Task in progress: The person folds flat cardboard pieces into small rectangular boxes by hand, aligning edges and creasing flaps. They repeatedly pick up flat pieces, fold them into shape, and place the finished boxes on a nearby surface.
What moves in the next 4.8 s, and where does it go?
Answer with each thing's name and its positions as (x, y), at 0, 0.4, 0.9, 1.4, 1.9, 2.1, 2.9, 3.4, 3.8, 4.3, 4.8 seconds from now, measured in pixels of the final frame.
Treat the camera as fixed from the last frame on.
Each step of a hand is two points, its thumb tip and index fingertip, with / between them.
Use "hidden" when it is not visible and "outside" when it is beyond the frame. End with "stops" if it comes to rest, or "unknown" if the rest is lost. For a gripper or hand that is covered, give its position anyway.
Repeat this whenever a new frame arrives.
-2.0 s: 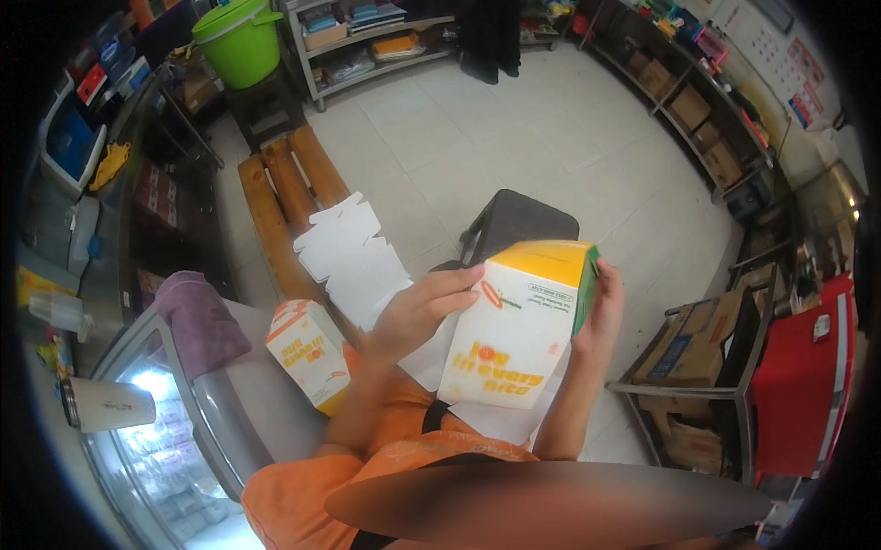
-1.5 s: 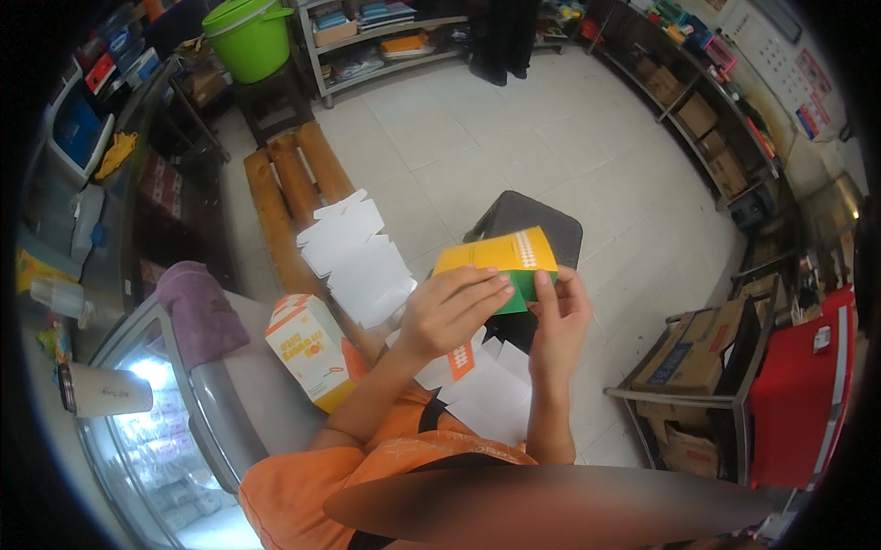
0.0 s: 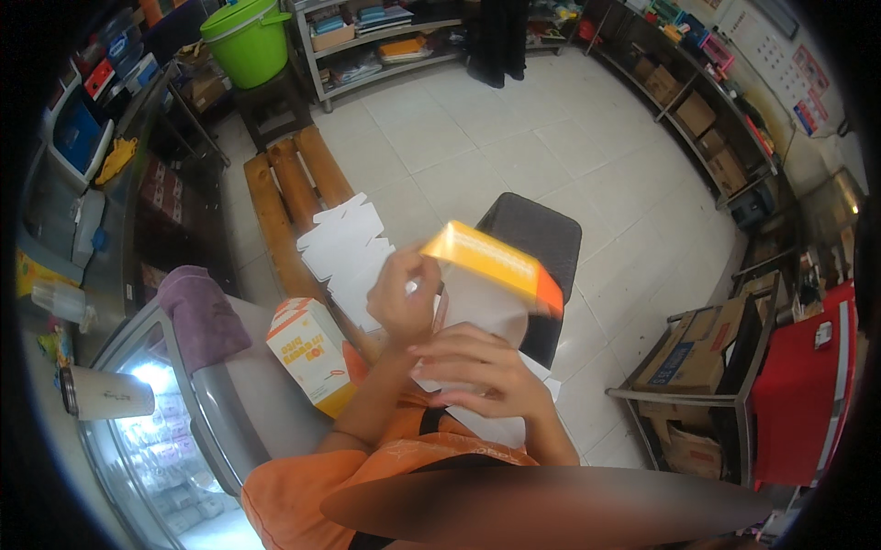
printed white and yellow cardboard box: (489, 296) (487, 317) (491, 351) (486, 359) (486, 351) (485, 355) (479, 363) (525, 308) (473, 271) (366, 328) (320, 381)
left hand: (428, 255)/(420, 254) (445, 270)/(427, 255) (478, 326)/(486, 318) (482, 321)/(480, 312) (487, 335)/(489, 322) (479, 330)/(489, 320) (480, 315)/(478, 301) (483, 329)/(507, 328) (437, 291)/(439, 275) (323, 298)/(336, 289) (287, 367)/(271, 341)
right hand: (439, 392)/(430, 374) (530, 301)/(534, 281) (520, 297)/(521, 289) (504, 304)/(503, 311) (523, 297)/(519, 303) (524, 294)/(520, 298) (489, 321)/(491, 311) (579, 272)/(582, 258) (490, 318)/(499, 277) (394, 342)/(383, 275) (351, 410)/(341, 354)

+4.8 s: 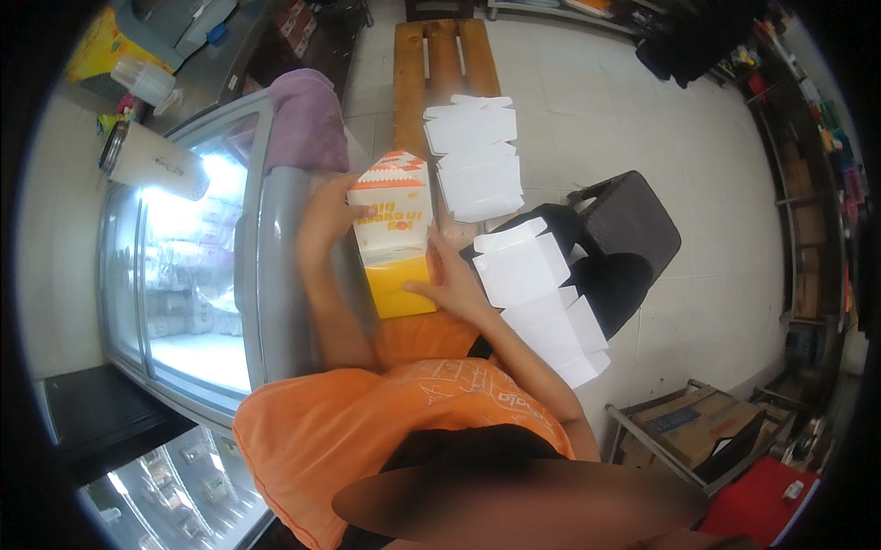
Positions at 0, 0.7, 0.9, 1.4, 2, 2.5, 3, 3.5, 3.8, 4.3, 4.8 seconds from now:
printed white and yellow cardboard box: (394, 241) (396, 218) (388, 208) (389, 216) hidden hidden hidden (423, 209) stops
printed white and yellow cardboard box: (541, 300) (541, 300) (541, 300) (541, 300) (536, 314) (619, 396) (638, 450) (685, 408) (679, 393) (686, 290) (723, 257)
left hand: (370, 212)/(366, 180) (391, 191)/(383, 180) (382, 178)/(380, 150) (401, 196)/(401, 159) (506, 193)/(522, 149) (582, 240)/(604, 213) (622, 265)/(631, 250) (604, 261)/(616, 233) (605, 261)/(620, 237) (653, 218)/(658, 191) (648, 273)/(657, 265)
right hand: (409, 283)/(430, 225) (412, 242)/(421, 230) (400, 234)/(410, 219) (407, 248)/(409, 230) (528, 241)/(532, 232) (609, 255)/(619, 246) (673, 296)/(670, 296) (630, 292)/(630, 288) (607, 293)/(621, 279) (663, 314)/(691, 291) (696, 289)/(694, 287)

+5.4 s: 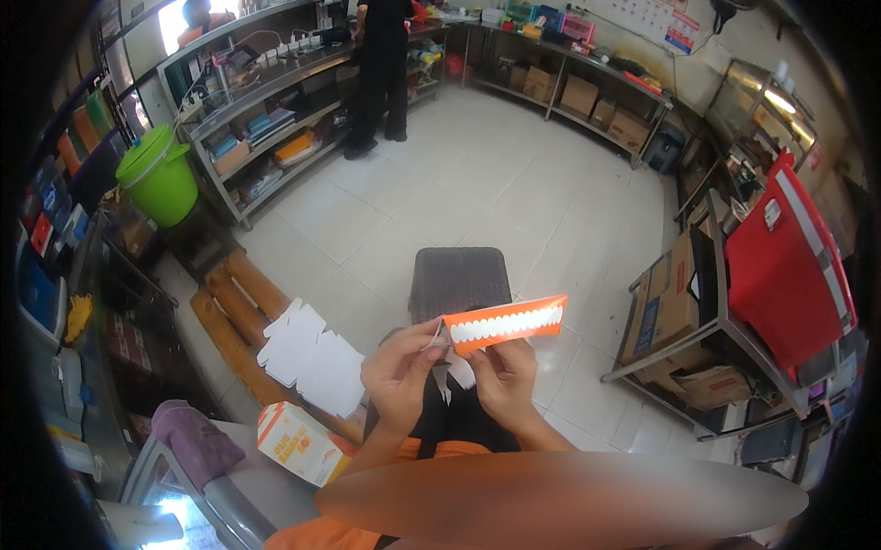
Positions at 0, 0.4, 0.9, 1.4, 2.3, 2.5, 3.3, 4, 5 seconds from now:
printed white and yellow cardboard box: (498, 330) (488, 344) (492, 355) (489, 345) (411, 288) (386, 301) (362, 394) (379, 407) (484, 319)
left hand: (441, 351)/(436, 332) (432, 354)/(424, 338) (437, 365)/(424, 339) (443, 360)/(427, 345) (325, 322)/(299, 320) (403, 336)/(391, 323) (408, 346)/(374, 312) (418, 368)/(395, 340) (394, 340)/(394, 329)
right hand: (461, 349)/(461, 340) (452, 358)/(452, 346) (461, 364)/(461, 346) (433, 369)/(439, 344) (467, 335)/(466, 319) (447, 349)/(424, 334) (442, 349)/(436, 347) (429, 365)/(421, 319) (455, 326)/(462, 308)

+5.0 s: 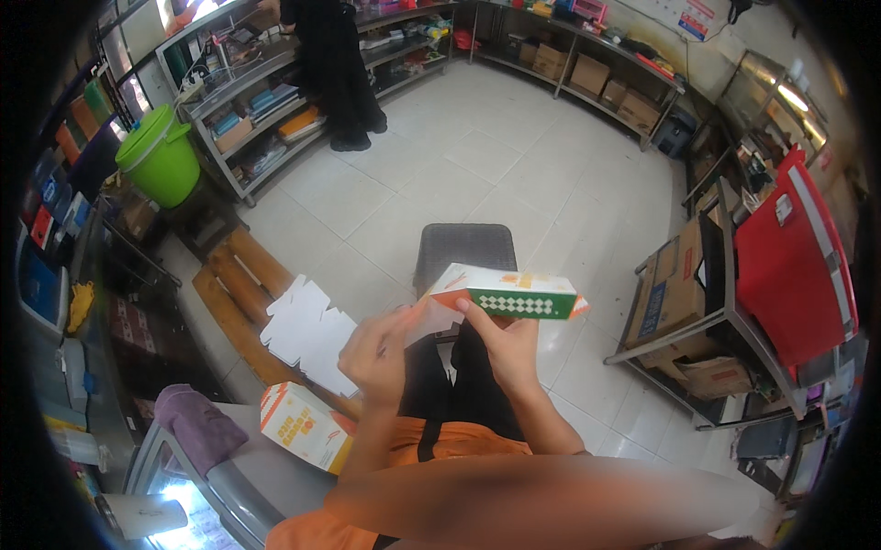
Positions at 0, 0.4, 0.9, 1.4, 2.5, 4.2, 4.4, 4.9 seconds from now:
printed white and yellow cardboard box: (493, 298) (515, 306) (498, 351) (380, 342) (491, 314) (449, 401) (455, 392) (462, 352)
left hand: (401, 319)/(401, 309) (422, 326)/(422, 314) (463, 349)/(426, 310) (350, 323)/(336, 323) (430, 321)/(425, 308) (411, 349)/(414, 354) (413, 338)/(417, 344) (419, 344)/(428, 344)
right hand: (464, 306)/(472, 288) (466, 319)/(468, 297) (458, 339)/(452, 317) (525, 271)/(467, 272) (447, 327)/(448, 308) (437, 340)/(432, 339) (436, 342)/(432, 338) (505, 281)/(506, 260)

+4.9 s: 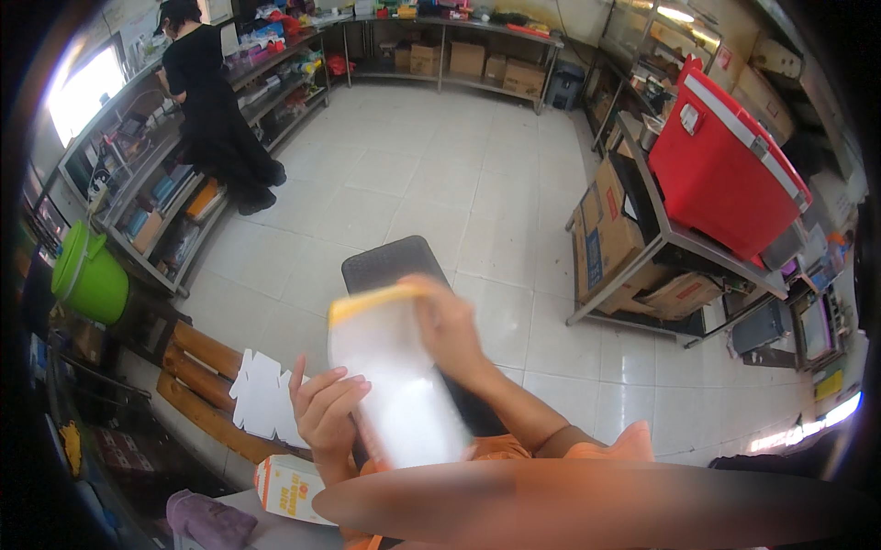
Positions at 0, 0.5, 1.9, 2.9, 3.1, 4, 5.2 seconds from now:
printed white and yellow cardboard box: (395, 378) (312, 356) (333, 500) (322, 488) (324, 485) (327, 482) (298, 487)
bunch of flat white cardboard blanks: (266, 397) (266, 397) (266, 397) (266, 397) (266, 397) (271, 414) (379, 367)
left hand: (354, 384)/(360, 382) (300, 387)/(304, 376) (320, 509)/(304, 507) (314, 502)/(282, 502) (306, 497)/(281, 501) (311, 464)/(308, 464) (361, 395)/(354, 388)
right hand: (412, 297)/(405, 277) (376, 391)/(358, 353) (340, 497)/(303, 478) (337, 483)/(300, 479) (342, 482)/(314, 480) (338, 411)/(324, 382) (493, 337)/(485, 320)

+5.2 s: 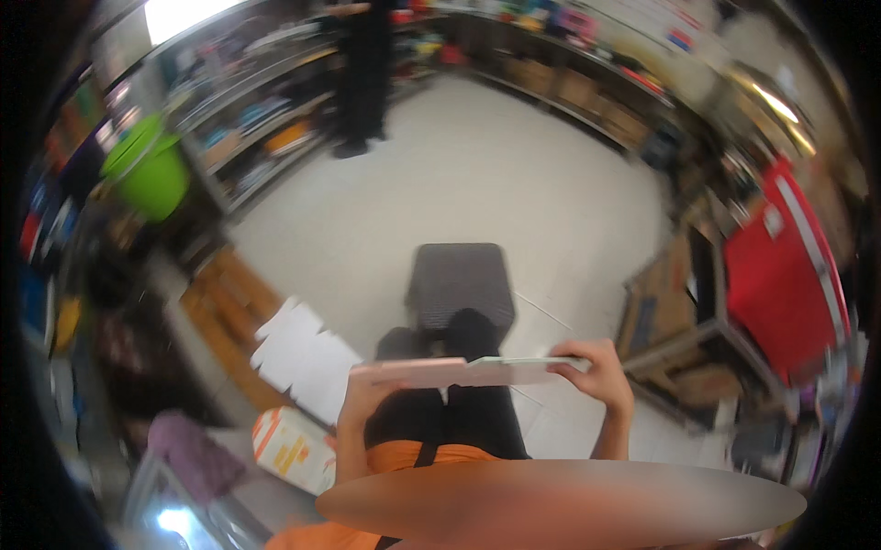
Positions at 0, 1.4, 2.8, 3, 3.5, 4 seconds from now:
bunch of flat white cardboard blanks: (468, 370) (455, 338) (472, 325) (463, 346) (475, 377) (489, 417)
left hand: (402, 382)/(397, 373) (424, 374)/(417, 369) (405, 341)/(390, 327) (436, 372)/(420, 356) (403, 371)/(389, 356) (431, 402)/(436, 417)
right hand: (553, 370)/(553, 352) (508, 352)/(517, 330) (522, 357)/(518, 356) (491, 392)/(486, 382) (536, 363)/(555, 326) (476, 411)/(473, 406)

